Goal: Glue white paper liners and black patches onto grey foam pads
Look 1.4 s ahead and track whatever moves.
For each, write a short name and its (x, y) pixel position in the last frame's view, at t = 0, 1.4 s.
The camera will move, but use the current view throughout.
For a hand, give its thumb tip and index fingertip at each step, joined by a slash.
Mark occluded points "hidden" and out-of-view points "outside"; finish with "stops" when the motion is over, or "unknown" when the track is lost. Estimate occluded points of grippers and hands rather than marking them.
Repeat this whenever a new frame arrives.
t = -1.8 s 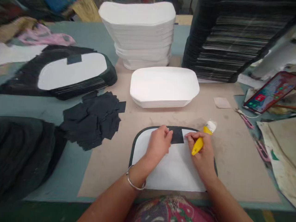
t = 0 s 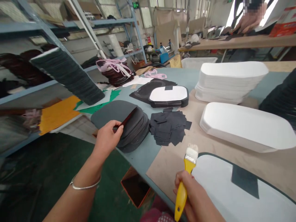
yellow glue brush: (186, 179) outside
grey foam pad: (113, 115) outside
left hand: (122, 126)/(122, 127) (208, 162)/(201, 165)
right hand: (182, 191)/(179, 190) outside

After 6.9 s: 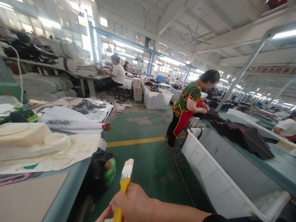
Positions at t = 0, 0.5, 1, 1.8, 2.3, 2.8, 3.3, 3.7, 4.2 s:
yellow glue brush: (123, 188) (122, 190) (120, 196) (117, 197) (113, 203) (115, 195) outside outside (96, 211)
right hand: (113, 220)/(112, 208) outside/(110, 209) (111, 213)/(110, 208) (107, 207)/(104, 208) (100, 215)/(100, 214) (97, 212)/(103, 214) outside outside outside

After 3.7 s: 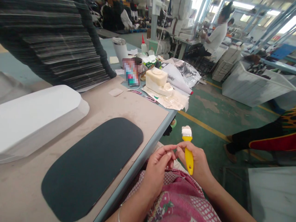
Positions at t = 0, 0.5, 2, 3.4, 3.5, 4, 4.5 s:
yellow glue brush: (188, 149) (192, 148) (182, 76) (60, 70) outside outside outside
left hand: (173, 153)/(177, 150) (179, 157)/(183, 148) unknown
right hand: (178, 149)/(177, 151) (183, 148)/(183, 151) (175, 70)/(178, 77) (18, 75)/(41, 81) outside outside outside

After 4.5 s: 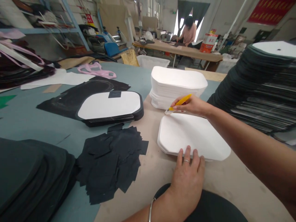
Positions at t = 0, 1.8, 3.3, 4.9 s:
yellow glue brush: (179, 104) hidden (274, 146) hidden
white paper liner: (193, 134) (193, 134) (197, 134) (223, 118)
left hand: (203, 172)/(203, 157) (197, 156)/(193, 147) (194, 148)/(193, 149) unknown

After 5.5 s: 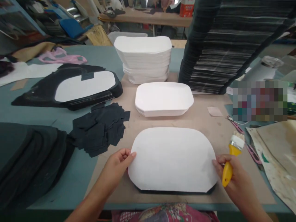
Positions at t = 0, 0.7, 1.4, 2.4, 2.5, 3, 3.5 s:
yellow glue brush: (232, 158) (226, 161) (225, 160) (223, 160) (223, 158) (192, 145) (205, 151)
white paper liner: (173, 159) (174, 163) stops
left hand: (139, 153)/(133, 160) (142, 159)/(138, 167) (142, 162)/(137, 163) (156, 158)/(153, 150) (174, 160)/(172, 144) (182, 162)/(179, 143) (164, 160)/(166, 146)
right hand: (214, 164)/(219, 163) (210, 167)/(213, 167) (213, 167)/(213, 164) (211, 167)/(213, 164) (211, 167)/(212, 165) (183, 153)/(184, 153) (195, 152)/(191, 143)

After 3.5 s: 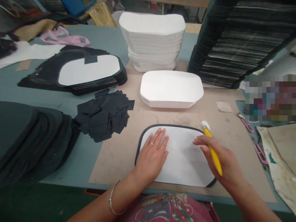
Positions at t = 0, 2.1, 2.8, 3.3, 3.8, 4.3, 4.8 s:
yellow glue brush: (211, 147) (202, 147) (185, 142) (200, 144) (194, 132) (199, 133) (179, 140)
black fabric patch: hidden (95, 117) (157, 136) (179, 146) (179, 135) stops
left hand: (167, 151)/(169, 138) (93, 122)/(97, 124) (149, 142)/(154, 144) (173, 138)/(171, 143) (171, 128)/(169, 130) (166, 125)/(161, 125) outside
right hand: (200, 147)/(196, 137) (193, 152)/(191, 146) (168, 149)/(175, 146) (187, 145)/(191, 145) (184, 136)/(185, 135) (185, 135)/(188, 134) unknown

